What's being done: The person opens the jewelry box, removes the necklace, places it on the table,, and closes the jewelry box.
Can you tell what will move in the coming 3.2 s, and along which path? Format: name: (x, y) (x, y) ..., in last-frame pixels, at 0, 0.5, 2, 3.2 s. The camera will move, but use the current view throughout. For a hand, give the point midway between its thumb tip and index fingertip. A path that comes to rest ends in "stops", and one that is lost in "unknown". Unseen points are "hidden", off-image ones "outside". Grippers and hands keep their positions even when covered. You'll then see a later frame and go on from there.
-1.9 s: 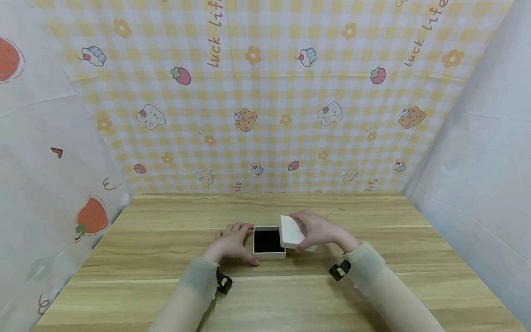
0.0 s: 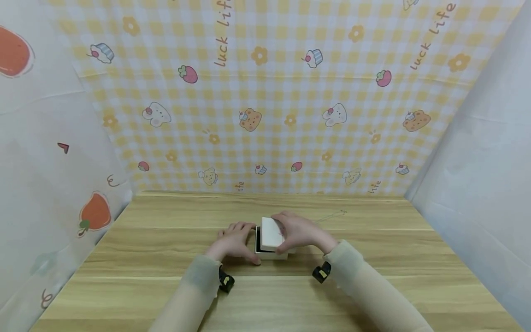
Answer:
right hand: (270, 235) (267, 236) (264, 239) (263, 244)

